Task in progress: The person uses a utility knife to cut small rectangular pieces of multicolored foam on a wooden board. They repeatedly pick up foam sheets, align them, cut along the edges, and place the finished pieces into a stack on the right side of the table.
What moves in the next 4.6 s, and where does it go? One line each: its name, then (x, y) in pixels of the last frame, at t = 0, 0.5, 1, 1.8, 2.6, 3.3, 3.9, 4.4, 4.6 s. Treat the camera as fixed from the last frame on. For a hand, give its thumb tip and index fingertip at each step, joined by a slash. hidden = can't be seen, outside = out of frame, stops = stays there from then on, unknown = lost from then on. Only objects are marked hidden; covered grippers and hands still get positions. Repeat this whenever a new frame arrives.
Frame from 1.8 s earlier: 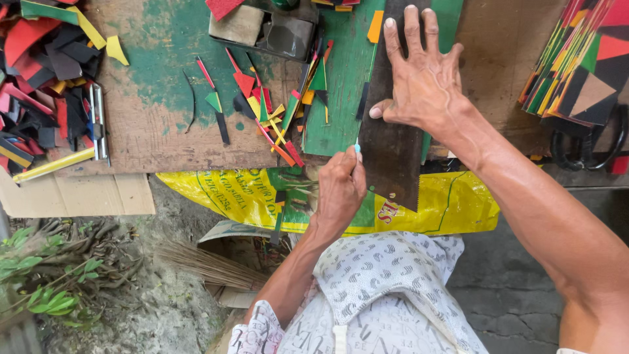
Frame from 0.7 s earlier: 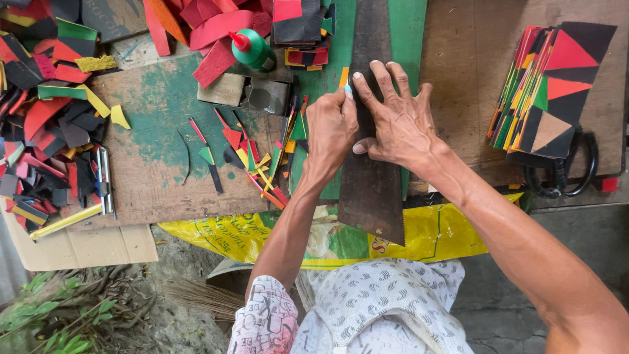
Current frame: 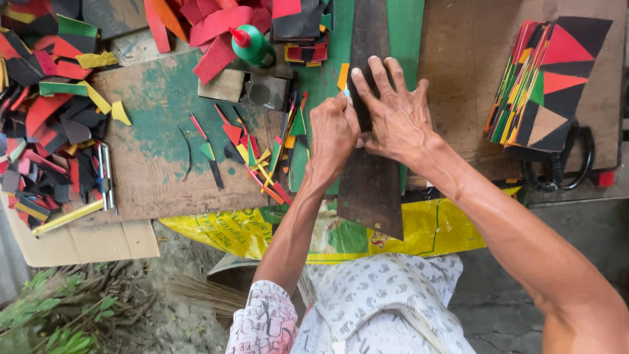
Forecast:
light blue utility knife: (347, 93) (345, 129) (347, 132) (344, 158) (324, 150) (343, 90) stops
left hand: (348, 108)/(350, 109) (345, 141)/(346, 141) (348, 139)/(348, 140) (346, 171)/(346, 170) (333, 143)/(331, 149) (345, 94)/(351, 101) (347, 95)/(347, 98) (350, 91)/(350, 101) (351, 96)/(350, 102)

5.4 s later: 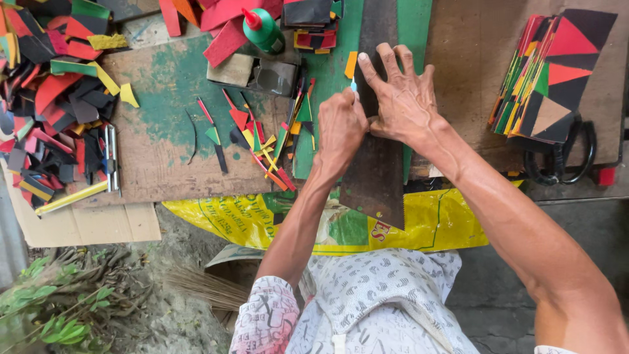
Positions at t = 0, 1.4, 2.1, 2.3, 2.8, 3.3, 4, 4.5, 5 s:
light blue utility knife: (354, 87) (293, 129) (299, 193) (273, 190) (281, 180) (291, 186) (301, 187) (244, 194) (237, 90)
dark steel saw blade: (375, 116) (380, 114) (366, 107) (324, 110) (338, 97) (355, 97) (367, 101) (376, 95) (376, 95)
patchwork foam piece with yellow corner: hidden hidden (391, 64) (391, 64) (385, 102) outside (598, 61) stops
black and red patchwork foam piece: (308, 10) (308, 10) (308, 10) (308, 10) (308, 10) (308, 10) (308, 10) (308, 10) outside
yellow-tipped foam offcut strip: (351, 65) (328, 68) (319, 62) stops
left hand: (355, 103)/(352, 107) (302, 126)/(298, 129) (314, 186)/(316, 180) (282, 183)/(292, 177) (291, 177)/(300, 172) (306, 181)/(308, 182) (314, 179)/(315, 179) (253, 185)/(255, 189) (243, 97)/(241, 93)
right hand: (373, 126)/(363, 58) (367, 132)/(366, 57) (394, 80)/(404, 47) (376, 101)/(391, 40) (400, 87)/(426, 36) outside (537, 57)/outside (327, 39)/(318, 2) outside

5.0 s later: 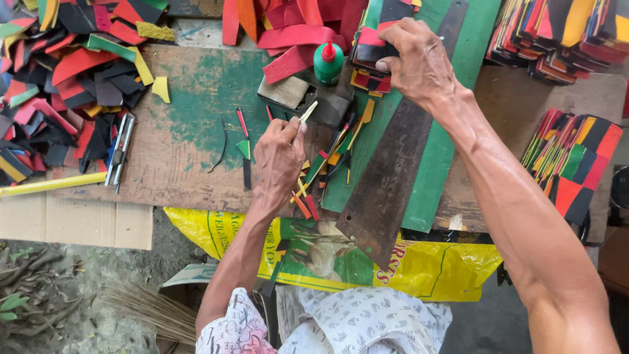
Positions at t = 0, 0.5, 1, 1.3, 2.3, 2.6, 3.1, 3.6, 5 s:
light blue utility knife: (302, 120) (317, 127) (315, 126) (307, 120) (327, 162) (320, 148) (330, 160) (260, 223) (304, 222)
dark steel saw blade: (395, 157) (395, 157) (395, 157) (395, 157) (395, 157) (395, 157) (395, 157) (395, 157) (347, 144)
black and red patchwork foam piece: (385, 25) (407, 12) (444, 16) (484, 15) (433, 175) (435, 177) (428, 181) (425, 182) (416, 171)
left hand: (306, 128)/(302, 123) (312, 129)/(308, 122) (313, 134)/(309, 128) (315, 135)/(310, 128) (325, 135)/(328, 154) (328, 135)/(329, 155) (325, 151)/(316, 156) (266, 227)/(264, 226) (307, 201)/(316, 193)
right hand: (383, 63)/(382, 32) (425, 8)/outside (473, 7)/(467, 9) (532, 6)/(519, 15) (443, 166)/(471, 134) (441, 170)/(469, 138) (434, 174)/(462, 142) (436, 174)/(453, 148) (401, 218)/(417, 183)

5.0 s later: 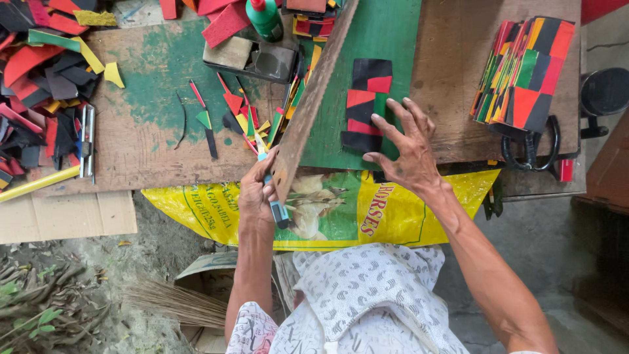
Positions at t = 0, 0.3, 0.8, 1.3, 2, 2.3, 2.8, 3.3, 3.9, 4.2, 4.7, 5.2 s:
light blue utility knife: (268, 179) (268, 179) (268, 172) (326, 204) (326, 193) (325, 192) (324, 191) (327, 192) (325, 192) (326, 192) (325, 190) (301, 191)
dark steel saw blade: (313, 98) (317, 98) (315, 98) (380, 130) (378, 132) (376, 134) (377, 134) (379, 135) (377, 136) (377, 136) (375, 134) (376, 129)
black and red patchwork foam piece: (368, 105) (364, 94) (364, 89) (349, 90) stops
left hand: (267, 158)/(277, 149) (266, 156)/(275, 148) (270, 152)/(280, 147) (341, 195)/(344, 189) (338, 184)/(342, 183) (337, 181)/(343, 187) (338, 179)/(343, 188) (341, 180)/(344, 186) (341, 181)/(344, 188) (341, 179)/(344, 186) (340, 179)/(342, 187) (313, 181)/(313, 174)
right hand: (365, 160)/(374, 119) (360, 148)/(370, 107) (360, 147)/(369, 101) (382, 85)/(400, 53) (365, 88)/(368, 63) (362, 87)/(367, 59) (362, 85)/(366, 59) (365, 88)/(366, 60) (364, 88)/(366, 62) (357, 99)/(365, 62) (355, 133)/(363, 58) (353, 127)/(368, 56)

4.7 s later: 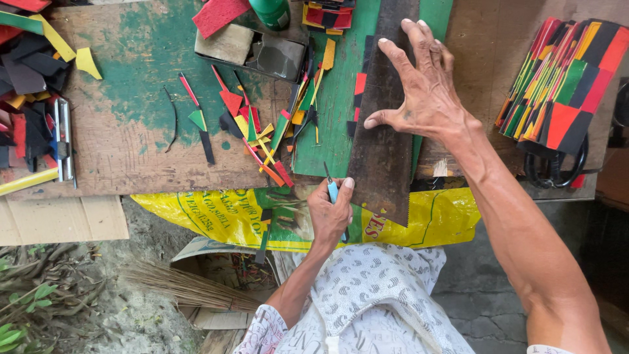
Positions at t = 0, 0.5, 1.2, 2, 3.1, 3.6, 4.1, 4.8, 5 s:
light blue utility knife: (333, 192) (307, 197) (366, 66) (372, 56) (369, 79) (366, 102) (360, 141) (357, 158) (355, 159)
dark steel saw blade: (385, 118) (391, 110) (387, 107) (390, 106) (389, 105) (390, 106) stops
left hand: (349, 181)/(351, 187) (321, 188)/(321, 176) (370, 73)/(372, 65) (375, 58)/(373, 61) (371, 84)/(368, 92) (368, 107)/(368, 113) (361, 150)/(362, 145) (357, 168)/(357, 159) (357, 167)/(357, 159)
right hand: (368, 131)/(383, 43) (366, 125)/(389, 41) (384, 114)/(382, 43) (377, 116)/(382, 43) (381, 114)/(384, 40) (375, 124)/(385, 38) (371, 125)/(387, 38) stops

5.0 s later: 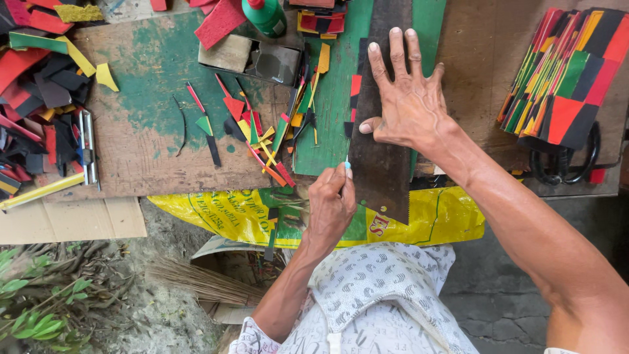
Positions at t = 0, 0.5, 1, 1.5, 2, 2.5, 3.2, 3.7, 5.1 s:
light blue utility knife: (347, 165) (353, 84) (361, 61) (360, 68) (352, 124) (352, 144) (339, 151) (359, 61) (353, 133)
left hand: (349, 173)/(349, 166) (357, 86)/(361, 84) (362, 61)/(362, 69) (363, 71)/(360, 79) (355, 130)/(354, 133) (353, 150)/(353, 145) (340, 154)/(343, 144) (361, 63)/(364, 63) (353, 136)/(352, 142)

